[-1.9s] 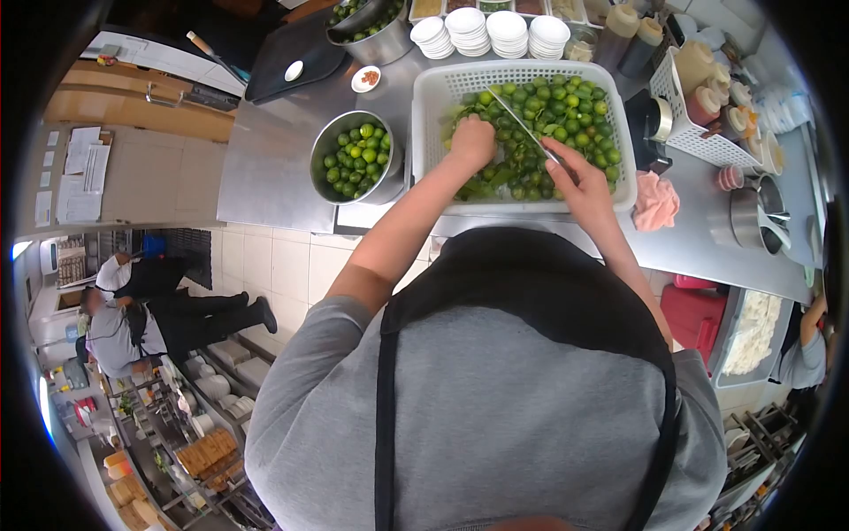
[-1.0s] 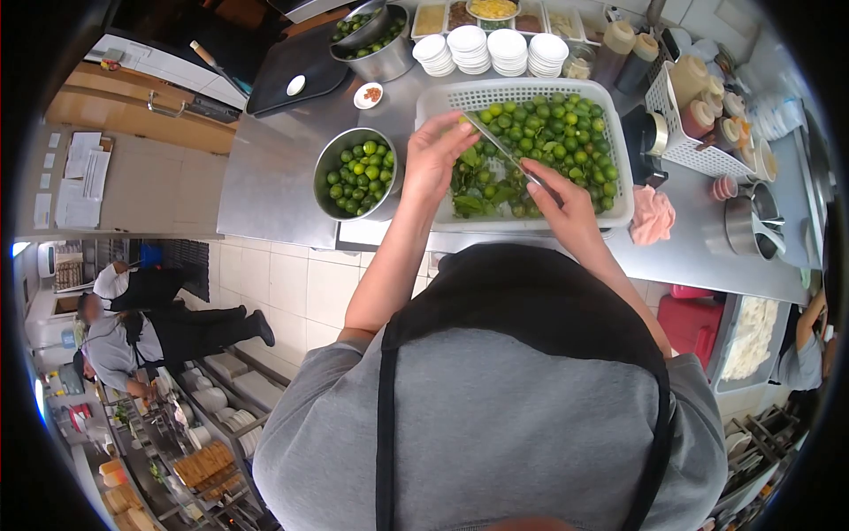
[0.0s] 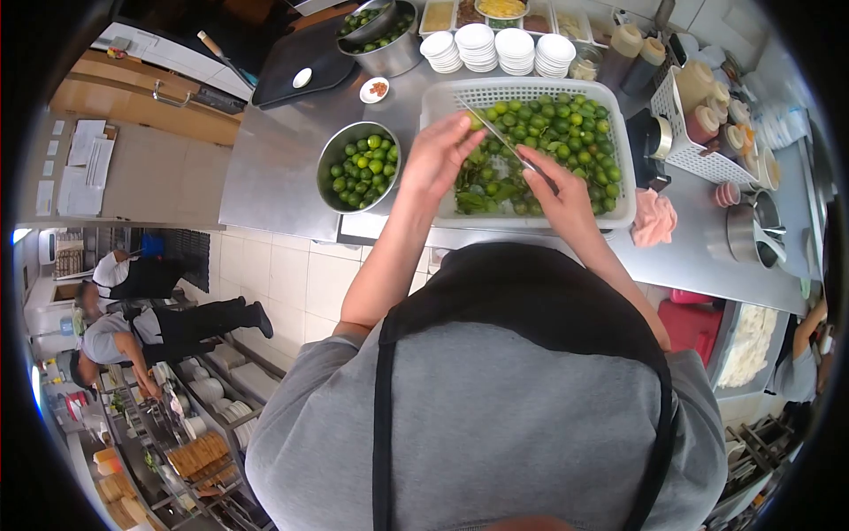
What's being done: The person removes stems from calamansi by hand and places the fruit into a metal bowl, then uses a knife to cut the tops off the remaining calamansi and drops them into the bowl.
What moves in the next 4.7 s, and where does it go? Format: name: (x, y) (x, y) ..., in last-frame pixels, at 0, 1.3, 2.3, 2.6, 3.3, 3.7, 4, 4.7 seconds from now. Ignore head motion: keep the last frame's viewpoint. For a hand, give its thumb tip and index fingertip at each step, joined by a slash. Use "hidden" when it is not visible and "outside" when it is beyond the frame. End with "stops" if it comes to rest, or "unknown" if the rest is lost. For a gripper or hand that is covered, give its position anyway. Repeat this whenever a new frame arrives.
kitchen knife: (511, 147) (595, 114) (568, 121) (541, 136) (536, 142) (546, 142) (537, 130) (535, 144)
green calamansi: hidden (491, 160) (480, 102) (479, 99) (504, 116) (512, 127) (501, 112) (498, 112)
left hand: (467, 119)/(472, 112) (491, 167)/(493, 149) (475, 103)/(477, 87) (477, 101)/(478, 85) (499, 114)/(500, 104) (504, 125)/(507, 111) (497, 116)/(498, 101) (490, 108)/(490, 99)
right hand: (527, 170)/(523, 147) (596, 126)/(580, 114) (577, 135)/(558, 127) (551, 162)/(545, 140) (549, 165)/(541, 148) (550, 148)/(546, 136) (548, 154)/(544, 134) (549, 168)/(544, 145)

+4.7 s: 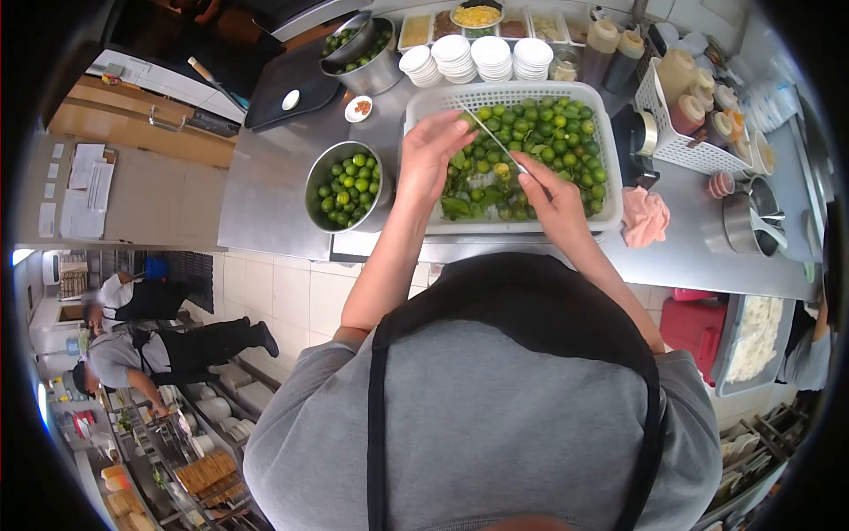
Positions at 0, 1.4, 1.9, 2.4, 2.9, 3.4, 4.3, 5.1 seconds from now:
kitchen knife: (507, 151) (523, 147) (520, 147) (523, 146) (517, 151) (512, 159) (508, 158) (500, 155)
green calamansi: (468, 122) (340, 154) hidden hidden hidden hidden hidden hidden
green calamansi: hidden hidden hidden (463, 152) (440, 139) (459, 123) stops
left hand: (459, 120)/(459, 110) (348, 156)/(337, 149) (484, 166)/(485, 164) (473, 158)/(471, 140) (438, 147)/(438, 128) (451, 129)/(451, 113) (462, 133)/(459, 121) (454, 122)/(455, 112)

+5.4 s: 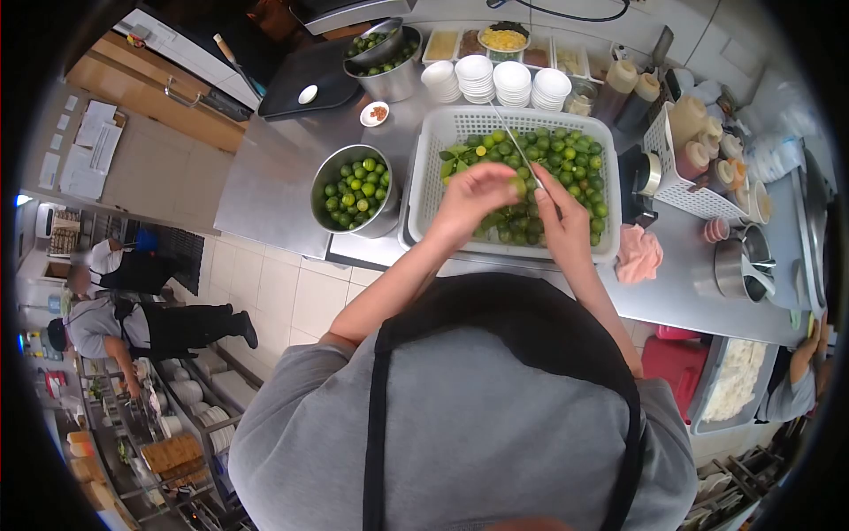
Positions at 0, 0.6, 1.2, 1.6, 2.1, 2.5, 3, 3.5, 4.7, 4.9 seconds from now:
kitchen knife: (528, 165) (508, 178) (517, 181) (519, 184) (509, 181) (520, 184) (508, 185) (505, 186) (524, 183) (531, 180)
green calamansi: (517, 186) (488, 159) hidden hidden hidden hidden hidden hidden hidden hidden
left hand: (510, 186)/(514, 170) (486, 160)/(485, 148) (403, 172)/(400, 166) (463, 181)/(461, 178) (460, 155)/(465, 131) (462, 147)/(463, 133) (463, 143)/(462, 129) (458, 135)/(454, 122) (474, 173)/(474, 170) (480, 172)/(482, 161)
right hand: (540, 189)/(537, 166) (522, 195)/(516, 171) (526, 203)/(525, 181) (528, 207)/(526, 184) (524, 205)/(519, 184) (529, 206)/(524, 185) (525, 209)/(521, 184) (523, 209)/(519, 185) (534, 207)/(533, 186) (539, 204)/(539, 183)

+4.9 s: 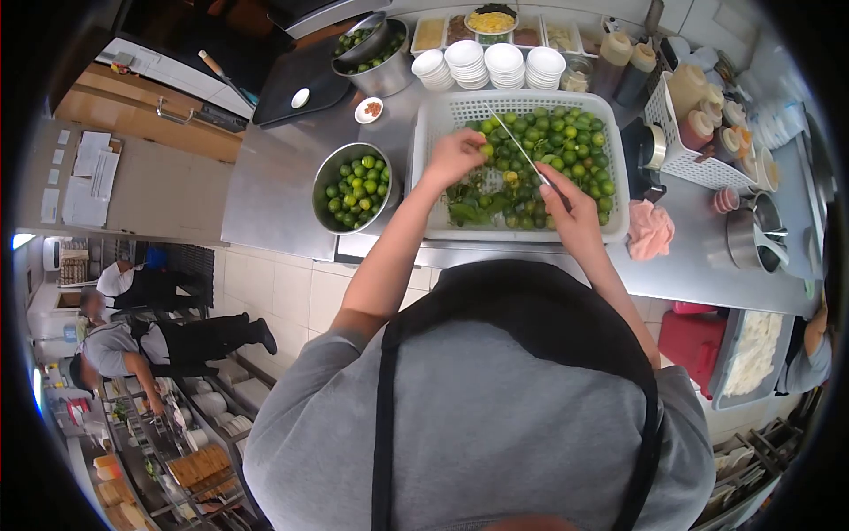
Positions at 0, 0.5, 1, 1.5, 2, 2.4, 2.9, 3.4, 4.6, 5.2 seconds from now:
kitchen knife: (532, 163) (505, 172) (513, 168) (506, 166) (529, 164) (541, 163) (505, 172) (534, 161) (537, 162) (517, 164)
green calamansi: (486, 150) (458, 132) (467, 131) (477, 141) hidden hidden hidden hidden hidden hidden
left hand: (480, 159)/(481, 148) (457, 132)/(455, 120) (468, 136)/(464, 122) (472, 139)/(472, 130) (398, 157)/(389, 145) (473, 156)/(474, 146) (469, 143)/(466, 125) (482, 152)/(480, 134) (486, 156)/(480, 151) (461, 140)/(466, 121)
right hand: (543, 187)/(541, 166) (523, 195)/(516, 171) (529, 190)/(522, 169) (524, 188)/(517, 164) (538, 187)/(535, 167) (548, 187)/(546, 164) (522, 194)/(515, 172) (538, 174)/(534, 156) (546, 182)/(544, 159) (531, 188)/(526, 165)

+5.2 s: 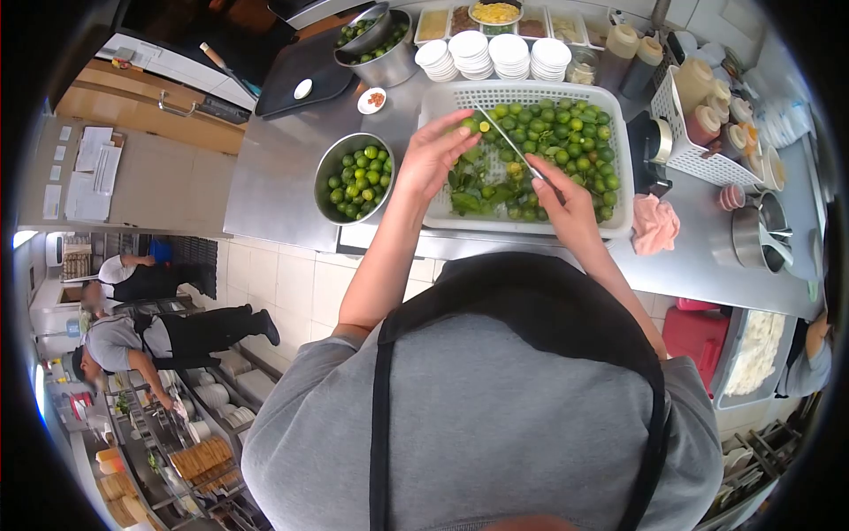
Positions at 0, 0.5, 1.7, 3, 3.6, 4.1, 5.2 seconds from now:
green calamansi: (470, 125) (473, 143) (348, 152) hidden hidden hidden hidden
green calamansi: hidden hidden hidden (474, 124) (474, 117) (488, 131) (461, 109)
left hand: (464, 130)/(470, 111) (497, 144)/(493, 130) (366, 149)/(353, 137) (464, 123)/(466, 115) (465, 116)/(468, 106) (487, 128)/(485, 124) (442, 103)/(454, 100)

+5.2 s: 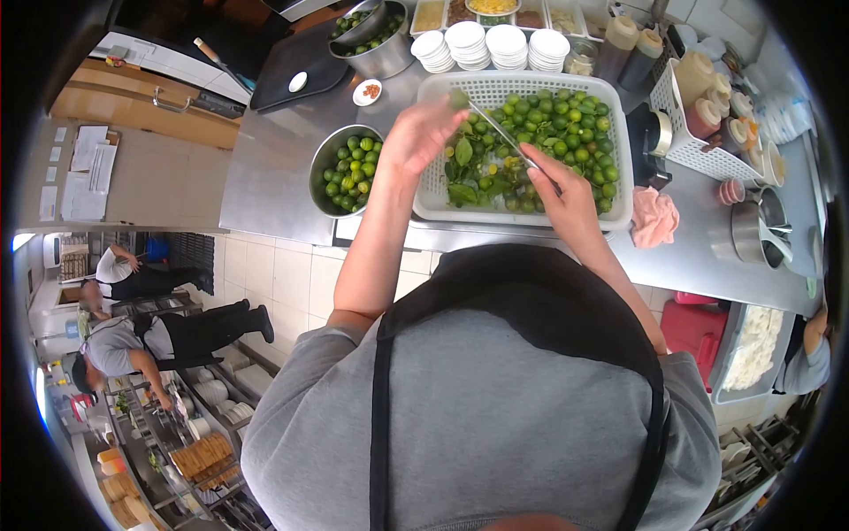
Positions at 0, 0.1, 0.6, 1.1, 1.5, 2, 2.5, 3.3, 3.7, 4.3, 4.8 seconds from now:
kitchen knife: (515, 146) (529, 150) (542, 143) (514, 143) (533, 141) (520, 141) (527, 153) (529, 144) (530, 138) (511, 150) (524, 149)
green calamansi: (458, 100) (442, 90) hidden hidden hidden hidden hidden hidden hidden hidden hidden
green calamansi: hidden hidden hidden (463, 103) (492, 137) (456, 108) (355, 126) hidden hidden hidden hidden
left hand: (438, 94)/(451, 90) (429, 82)/(443, 76) (468, 114)/(465, 109) (463, 103)/(461, 88) (517, 143)/(513, 124) (474, 102)/(468, 88) (371, 107)/(373, 102) (455, 117)/(454, 110) (456, 112)/(454, 90) (449, 102)/(452, 93) (461, 104)/(460, 92)
right hand: (533, 168)/(528, 143) (542, 169)/(538, 144) (553, 166)/(551, 142) (536, 169)/(529, 146) (542, 158)/(539, 133) (538, 164)/(531, 138) (538, 170)/(534, 146) (546, 167)/(541, 144) (542, 164)/(539, 139) (533, 174)/(526, 148) (537, 168)/(531, 141)

